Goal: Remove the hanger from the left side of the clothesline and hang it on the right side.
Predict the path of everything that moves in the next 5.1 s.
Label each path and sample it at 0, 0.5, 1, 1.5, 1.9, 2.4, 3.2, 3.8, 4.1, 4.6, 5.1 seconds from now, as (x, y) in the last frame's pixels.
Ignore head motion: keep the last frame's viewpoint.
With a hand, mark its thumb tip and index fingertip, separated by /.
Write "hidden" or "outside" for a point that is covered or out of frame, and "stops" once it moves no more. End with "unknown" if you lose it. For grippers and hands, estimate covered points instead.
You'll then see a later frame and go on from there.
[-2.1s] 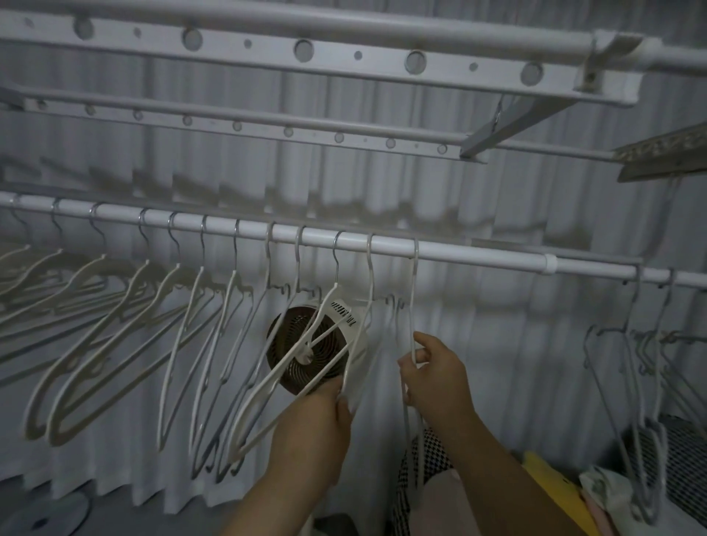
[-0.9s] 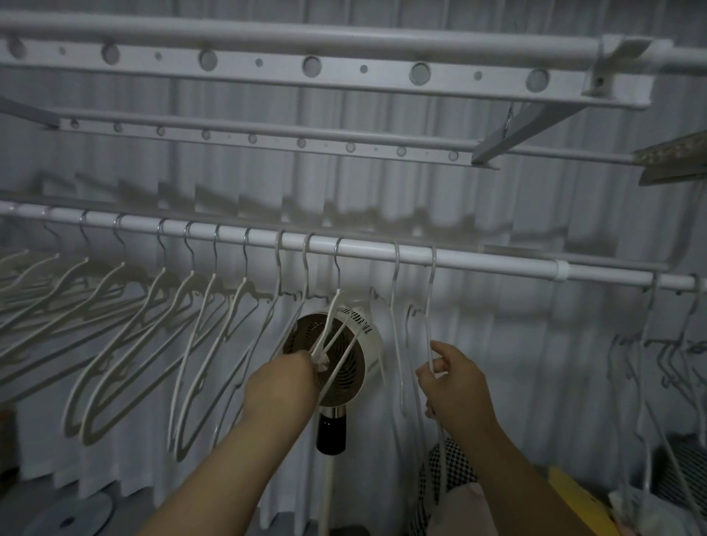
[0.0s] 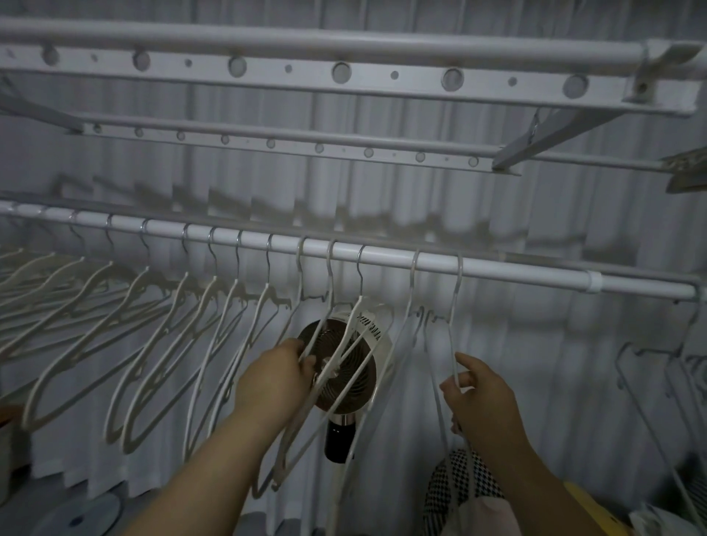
white wire hanger: (454, 414) (445, 417) (468, 421) (462, 418) (442, 416) (424, 407) (417, 400) stops
white wire hanger: (387, 392) (387, 392) (387, 392) (414, 383) (389, 380) (379, 374) (372, 388) stops
white wire hanger: (271, 381) (256, 377) stops
white wire hanger: (665, 431) (665, 431) (665, 431) (665, 431) (665, 431) (665, 431) (665, 431) (699, 439) (689, 409) (541, 397) (481, 386)
white wire hanger: outside outside outside outside outside outside outside outside outside (594, 418) (526, 409)
left hand: (308, 343)/(301, 337) (307, 335)/(299, 327) (415, 393)/(392, 363) (383, 400)/(389, 421) (373, 396)/(373, 398) (369, 387)/(364, 377) outside/(683, 425) outside outside (565, 458)/(614, 465) (473, 441)/(508, 443)
right hand: (443, 375)/(448, 348) (439, 376)/(442, 347) (460, 377)/(461, 346) (452, 375)/(451, 346) (437, 370)/(437, 339) (417, 365)/(421, 332) outside outside outside (617, 416)/(597, 398) (536, 406)/(518, 397)

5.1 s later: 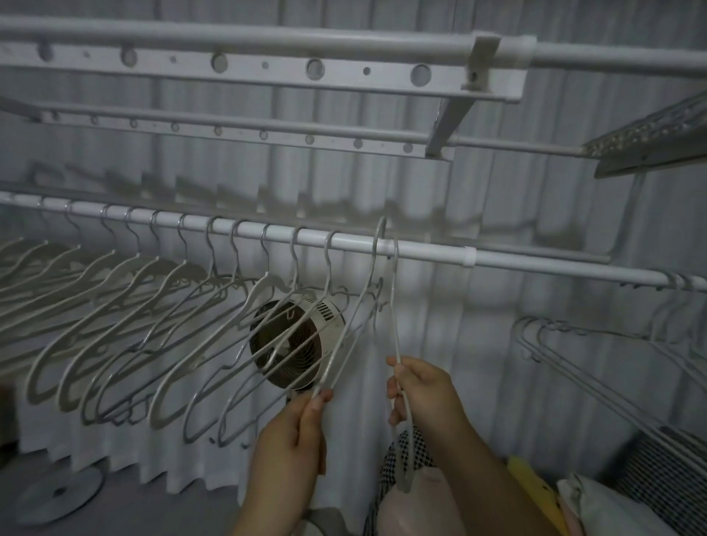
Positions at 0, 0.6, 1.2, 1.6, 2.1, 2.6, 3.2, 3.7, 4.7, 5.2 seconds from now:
white wire hanger: (351, 348) (349, 361) (341, 363) (342, 370) (353, 382) stops
white wire hanger: (398, 370) (403, 379) (405, 381) (407, 381) (394, 385) stops
white wire hanger: (624, 387) (624, 387) (624, 387) (624, 387) (624, 387) (642, 417) (539, 406) (459, 398) (452, 384) (427, 392)
white wire hanger: (643, 389) (643, 389) (643, 389) (643, 389) (643, 389) (643, 389) (605, 408) (523, 398) (494, 398) (494, 400)
white wire hanger: (663, 392) (663, 392) (663, 392) (663, 392) (663, 392) outside (629, 414) (537, 401) (505, 399) (507, 401)
left hand: (309, 388)/(335, 389) (312, 386)/(335, 390) (313, 388)/(336, 405) (326, 388)/(308, 366) (553, 422)/(590, 439) outside (599, 393)/(632, 418) (484, 375)/(510, 392) (463, 358)/(486, 374) (435, 363)/(458, 377)
right hand: (391, 364)/(378, 356) (394, 366)/(382, 357) (396, 370)/(385, 359) (409, 366)/(400, 373) outside outside (632, 407)/(630, 407) (529, 393)/(518, 390) (498, 391)/(479, 385) (500, 387)/(491, 395)

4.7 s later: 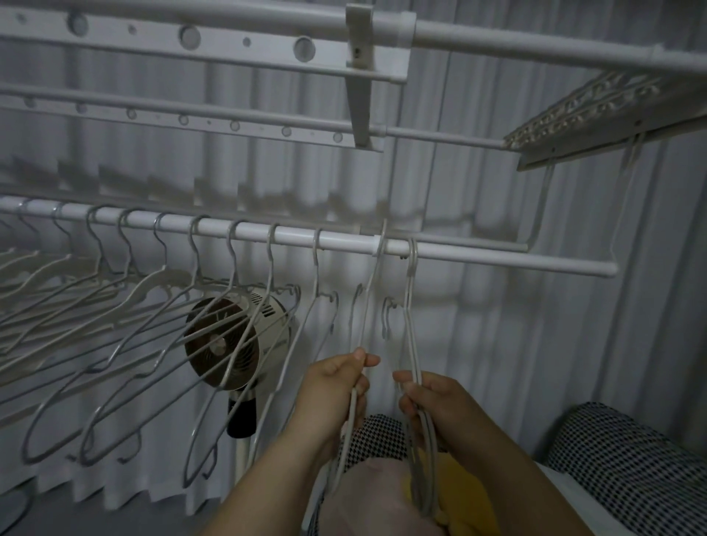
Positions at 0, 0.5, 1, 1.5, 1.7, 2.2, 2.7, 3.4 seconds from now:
white wire hanger: (356, 376) (328, 385) (337, 391) (355, 393) stops
white wire hanger: (411, 387) (410, 388) (414, 392) (410, 386) (423, 386) (398, 390) (383, 386) (380, 383)
white wire hanger: (419, 387) (417, 388) (420, 391) (430, 389) (444, 389) (447, 390) (438, 392) (422, 391)
left hand: (361, 348)/(380, 363) (334, 355)/(355, 368) (312, 359)/(347, 379) (453, 405)/(423, 362) (473, 430)/(414, 370) (438, 410)/(441, 394) (407, 417)/(393, 410) (400, 408)/(396, 390)
right hand: (400, 379)/(385, 374) (401, 375)/(390, 384) (411, 364)/(405, 376) (443, 366)/(452, 392) (460, 367)/(466, 393) (471, 371)/(476, 393) (459, 372)/(458, 388) (440, 372)/(444, 384)

